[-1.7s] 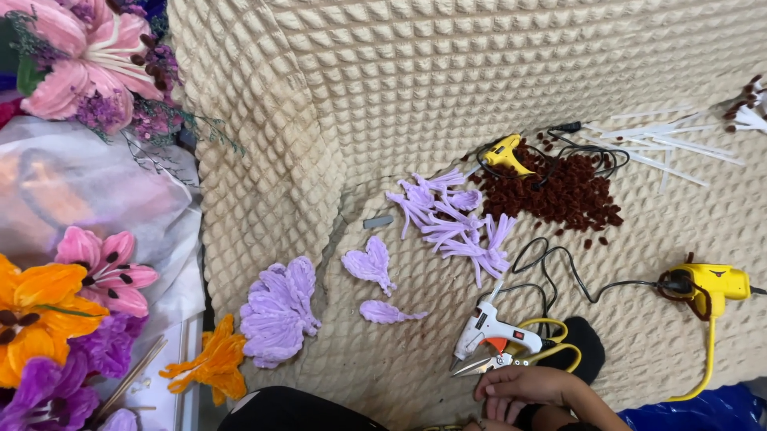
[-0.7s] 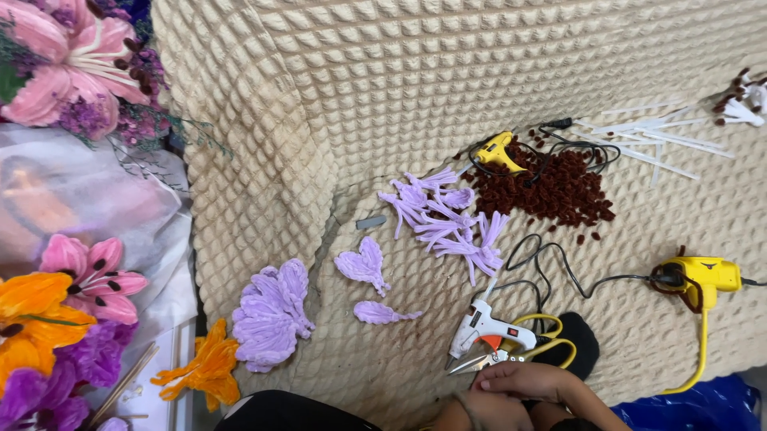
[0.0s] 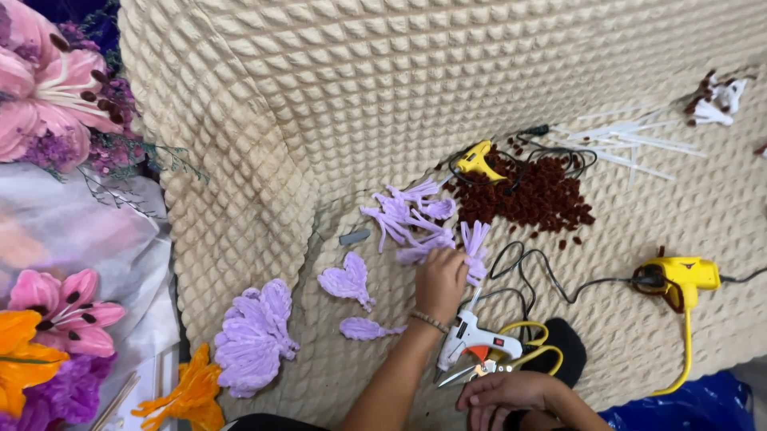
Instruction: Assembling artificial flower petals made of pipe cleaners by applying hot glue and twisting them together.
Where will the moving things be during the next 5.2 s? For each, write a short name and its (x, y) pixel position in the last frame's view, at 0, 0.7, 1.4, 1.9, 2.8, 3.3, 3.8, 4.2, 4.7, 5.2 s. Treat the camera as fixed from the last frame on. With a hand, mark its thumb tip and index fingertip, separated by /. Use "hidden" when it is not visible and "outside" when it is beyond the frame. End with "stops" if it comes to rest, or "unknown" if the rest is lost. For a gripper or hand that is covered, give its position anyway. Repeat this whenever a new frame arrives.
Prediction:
lavender pipe cleaner bundle with long twisted stems: (439, 245) (450, 385) (466, 383) (462, 376) (429, 353) (438, 344) (487, 360) (485, 358) (508, 332) (543, 309)
small folded lavender pipe cleaner bundle: (416, 251) (411, 286) stops
left hand: (465, 263)/(467, 259) (464, 381)/(465, 382) (475, 392)/(472, 375) (467, 375)/(461, 368) (424, 346)/(410, 345) (434, 341)/(430, 335) (483, 367)/(485, 357) (470, 362)/(477, 351) (464, 358)/(462, 362) (454, 362)/(449, 377)
right hand: (471, 402)/(463, 411) (498, 371)/(477, 356) (492, 372)/(483, 369) (495, 369)/(498, 362) (528, 326)/(534, 346) (526, 318)/(512, 336) (480, 374)/(476, 380) (481, 373)/(473, 380) (509, 333)/(510, 362) (553, 302)/(541, 324)

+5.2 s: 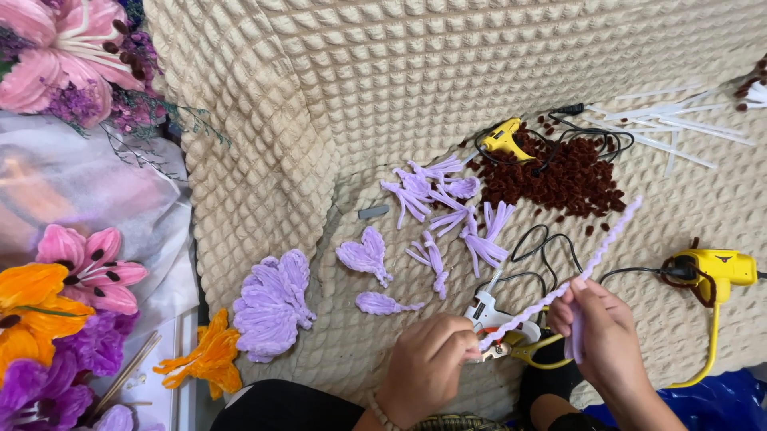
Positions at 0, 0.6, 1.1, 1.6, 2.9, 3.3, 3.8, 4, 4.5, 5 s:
lavender pipe cleaner bundle with long twisted stems: (572, 291) (527, 307) (490, 335) (485, 335) (488, 346) (472, 325) (470, 321) (479, 332) (470, 317) (474, 325)
left hand: (476, 339)/(470, 353) (399, 289)/(401, 280) (495, 344)/(489, 335) (481, 331)/(477, 335) (500, 359)/(492, 360) (481, 335)/(482, 332) (477, 327)/(480, 322) (487, 338)/(486, 346) (474, 322)/(482, 325) (478, 326)/(467, 345)
right hand: (579, 285)/(565, 306) (533, 325)/(502, 304) (502, 345)/(490, 335) (497, 357)/(494, 357) (508, 326)/(508, 336) (514, 319)/(512, 303) (507, 333)/(512, 340) (518, 319)/(515, 319) (499, 346)/(492, 333) (513, 322)/(508, 326)

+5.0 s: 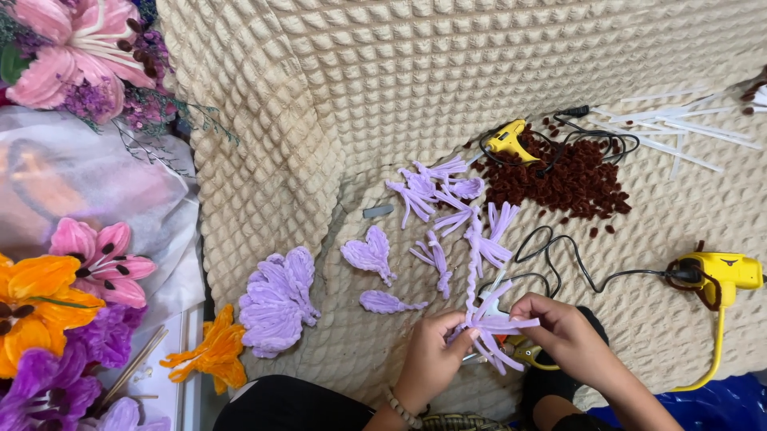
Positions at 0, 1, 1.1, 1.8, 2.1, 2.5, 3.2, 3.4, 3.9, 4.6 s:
lavender pipe cleaner bundle with long twisted stems: (477, 324) (469, 323) (469, 323) (482, 336) (493, 355) (492, 348) (466, 335) (461, 332) (467, 321) (458, 312)
left hand: (481, 325)/(470, 344) (476, 325)/(478, 328) (474, 327)/(479, 329) (487, 343)/(492, 339) (503, 364)/(503, 364) (502, 358)/(503, 356) (472, 342)/(479, 339) (465, 336)/(466, 338) (474, 319)/(461, 337) (457, 310)/(453, 328)
right hand: (516, 322)/(512, 327) (515, 332)/(515, 329) (514, 333)/(515, 332) (506, 354)/(488, 341) (509, 365)/(497, 378) (504, 351)/(505, 366) (522, 362)/(541, 385) (512, 349)/(525, 370) (502, 356)/(500, 360) (509, 333)/(515, 346)

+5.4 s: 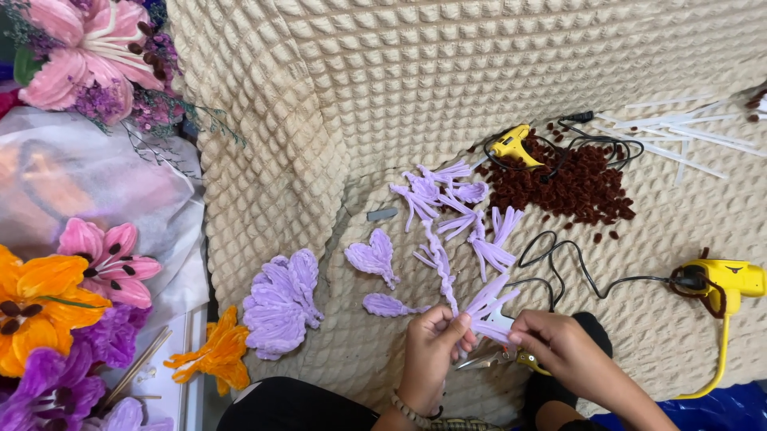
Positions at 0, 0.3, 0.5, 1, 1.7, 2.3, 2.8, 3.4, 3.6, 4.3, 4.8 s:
lavender pipe cleaner bundle with long twisted stems: (469, 320) (472, 319) (472, 321) (462, 321) (492, 345) (495, 344) (495, 348) (465, 313) (470, 317) (500, 353) (488, 339)
left hand: (469, 314)/(466, 334) (472, 315)/(466, 335) (473, 318)/(468, 333) (461, 317)/(455, 334) (494, 347)/(491, 348) (495, 344)/(498, 347) (498, 353)/(492, 360) (467, 315)/(467, 320) (471, 318)/(472, 314) (502, 360)/(509, 354) (492, 343)/(495, 336)
right hand: (512, 337)/(517, 350) (503, 357)/(523, 369) (501, 356)/(525, 368) (506, 343)/(502, 321) (504, 349)/(498, 354) (501, 354)/(495, 360) (500, 355)/(494, 371) (505, 349)/(489, 340) (504, 347)/(501, 364) (527, 324)/(536, 324) (520, 326)/(523, 334)

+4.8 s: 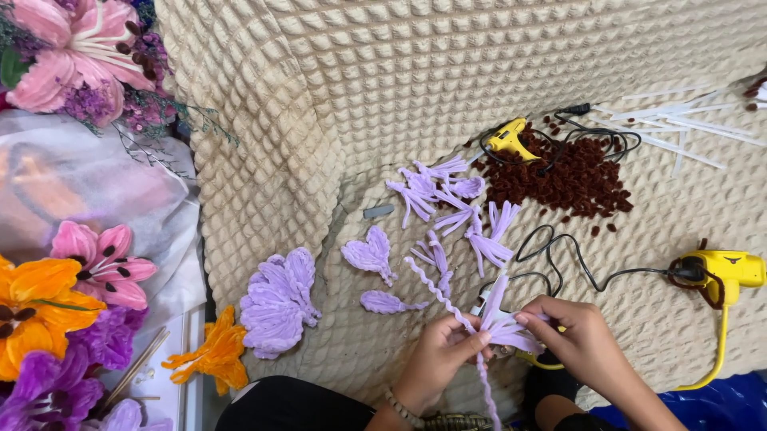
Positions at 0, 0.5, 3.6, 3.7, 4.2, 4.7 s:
lavender pipe cleaner bundle with long twisted stems: (485, 334) (468, 336) (449, 248) (456, 262) (497, 317) (494, 310)
left hand: (490, 337)/(492, 331) (470, 337)/(472, 340) (447, 251)/(450, 257) (452, 268)/(457, 270) (498, 327)/(496, 309) (498, 324)/(495, 293)
right hand: (518, 320)/(521, 328) (510, 341)/(514, 345) (629, 373)/(586, 338) (599, 361)/(567, 333) (500, 353)/(501, 352) (504, 334)/(503, 339)

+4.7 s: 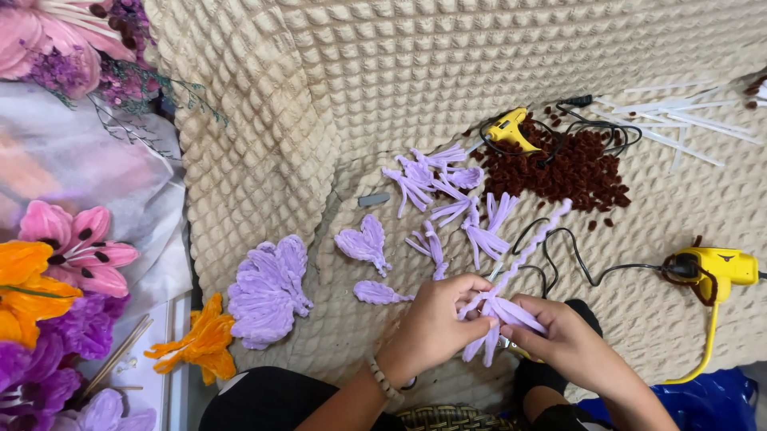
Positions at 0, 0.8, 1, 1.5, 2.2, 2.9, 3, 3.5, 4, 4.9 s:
lavender pipe cleaner bundle with long twisted stems: (493, 305) (494, 316) (494, 315) (495, 316) (488, 310) (483, 316) (483, 321) (490, 332) (487, 304) (501, 313)
left hand: (498, 321)/(495, 288) (501, 338)/(487, 331) (505, 337)/(487, 332) (480, 333)/(481, 329) (491, 309)/(477, 323) (472, 310)/(481, 322) (477, 319)/(487, 319) (489, 335)/(490, 334) (488, 310)/(484, 297) (505, 313)/(501, 305)
right hand: (501, 330)/(500, 334) (495, 350)/(491, 355) (492, 358)/(490, 365) (497, 344)/(507, 351) (501, 327)/(490, 339) (497, 330)/(496, 343) (497, 333)/(491, 345) (500, 333)/(490, 344) (508, 317)/(502, 327) (490, 343)/(482, 350)

